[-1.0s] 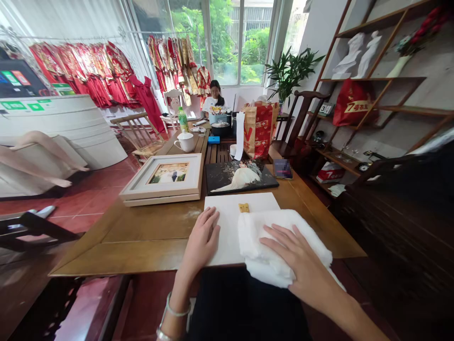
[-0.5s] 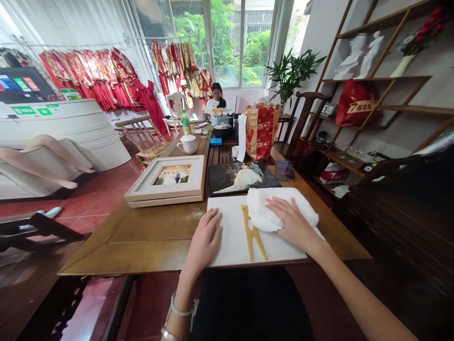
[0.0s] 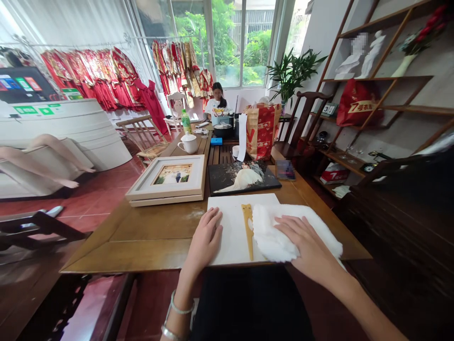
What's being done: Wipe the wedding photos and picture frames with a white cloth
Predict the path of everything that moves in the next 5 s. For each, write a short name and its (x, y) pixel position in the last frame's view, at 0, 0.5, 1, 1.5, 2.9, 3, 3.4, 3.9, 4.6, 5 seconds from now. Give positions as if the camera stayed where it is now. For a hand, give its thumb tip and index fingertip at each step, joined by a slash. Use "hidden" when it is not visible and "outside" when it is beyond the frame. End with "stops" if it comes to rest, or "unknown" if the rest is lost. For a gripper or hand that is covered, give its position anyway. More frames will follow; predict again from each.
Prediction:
white cloth: (292, 232) (285, 219) (284, 218) (295, 239) (287, 205) (286, 204) (308, 257) (272, 210) (273, 226) (254, 220)
right hand: (300, 255)/(273, 231) (287, 240)/(265, 213) (283, 235)/(259, 209) (300, 265)/(263, 231) (289, 217)/(266, 201) (287, 216)/(265, 199) (325, 290)/(273, 250) (263, 214)/(253, 208) (273, 239)/(250, 212) (251, 221)/(241, 200)

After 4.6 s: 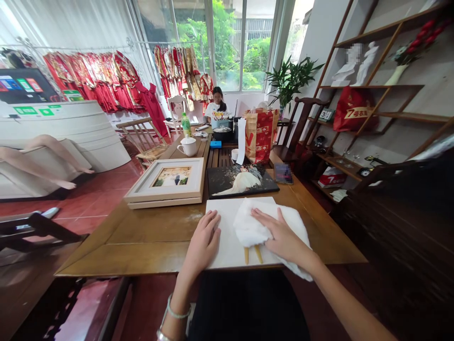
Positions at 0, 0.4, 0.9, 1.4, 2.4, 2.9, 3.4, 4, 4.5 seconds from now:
white cloth: (271, 229) (252, 223) (267, 233) (251, 236) (251, 257) (249, 239) (237, 198) (249, 247) (262, 217)
right hand: (271, 242)/(248, 215) (249, 224)/(239, 204) (268, 239)/(251, 215) (261, 249)/(239, 222) (249, 294)/(219, 260) (247, 261)/(222, 233) (241, 208)/(220, 207) (249, 271)/(228, 252) (268, 237)/(243, 213)

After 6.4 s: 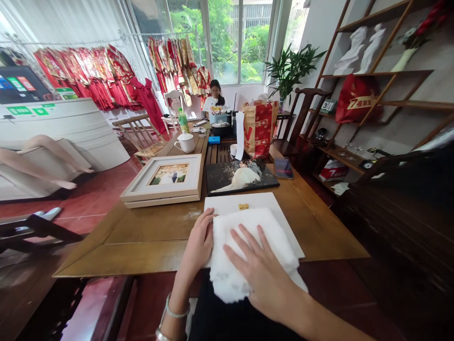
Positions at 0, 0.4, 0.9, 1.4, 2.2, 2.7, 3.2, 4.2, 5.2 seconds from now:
white cloth: (253, 251) (246, 222) (253, 233) (236, 203) (235, 199) (257, 198) (249, 224) (262, 206) (280, 218)
right hand: (251, 281)/(224, 248) (243, 242)/(227, 219) (259, 256)/(231, 237) (237, 215)/(220, 210) (238, 211)/(217, 204) (256, 210)/(238, 200) (248, 245)/(226, 220) (262, 225)/(239, 201) (282, 241)/(257, 211)

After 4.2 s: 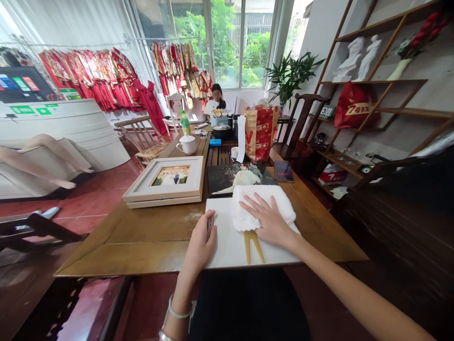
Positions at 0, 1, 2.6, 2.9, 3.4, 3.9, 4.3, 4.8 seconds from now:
white cloth: (263, 208) (280, 221) (260, 205) (258, 231) (260, 204) (252, 249) (254, 217) (257, 214)
right hand: (263, 227)/(240, 203) (283, 244)/(258, 213) (255, 194)/(244, 191) (258, 226)/(243, 218) (256, 196)/(247, 194) (242, 306)/(229, 253) (240, 237)/(238, 209) (251, 239)/(236, 220)

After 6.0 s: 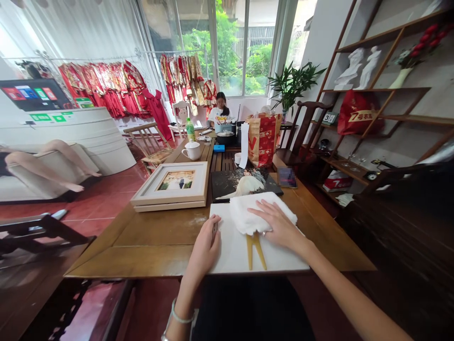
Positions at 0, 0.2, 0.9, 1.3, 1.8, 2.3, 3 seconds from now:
white cloth: (261, 213) (248, 223) (244, 210) (295, 212) (301, 220) stops
white wedding photo plaque with gold stand: (254, 236) (254, 236) (254, 236) (254, 236) (254, 236) (251, 240) (237, 251)
left hand: (218, 232)/(221, 220) (216, 229)/(218, 216) (216, 227)/(215, 215) (228, 238)/(214, 214) (224, 239)/(213, 214) (208, 227)/(202, 213) (196, 244)/(180, 217)
right hand: (269, 234)/(248, 213) (256, 248)/(232, 229) (242, 223)/(230, 213) (316, 232)/(292, 221) (242, 276)/(236, 247) (239, 274)/(237, 253) (244, 277)/(222, 266)

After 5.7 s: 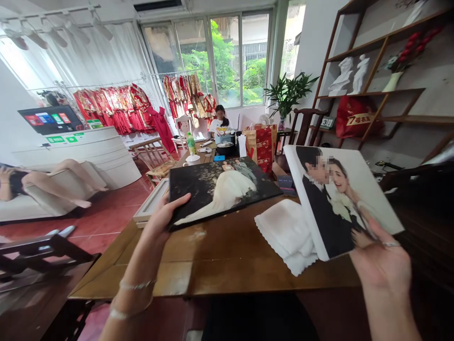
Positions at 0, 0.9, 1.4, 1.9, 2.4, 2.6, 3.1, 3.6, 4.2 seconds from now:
white cloth: (289, 234) (289, 234) (289, 234) (289, 234) (289, 234) (289, 233) (283, 224) (317, 234) (308, 220)
white wedding photo plaque with gold stand: (340, 199) (249, 192) (246, 193) (243, 194) stops
dark wedding photo plaque: (220, 189) (201, 258) (189, 301) (194, 301) (200, 289) (205, 284) (222, 274) (251, 259) (258, 247)
right hand: (366, 220)/(355, 206) (252, 186)/(248, 185) unknown

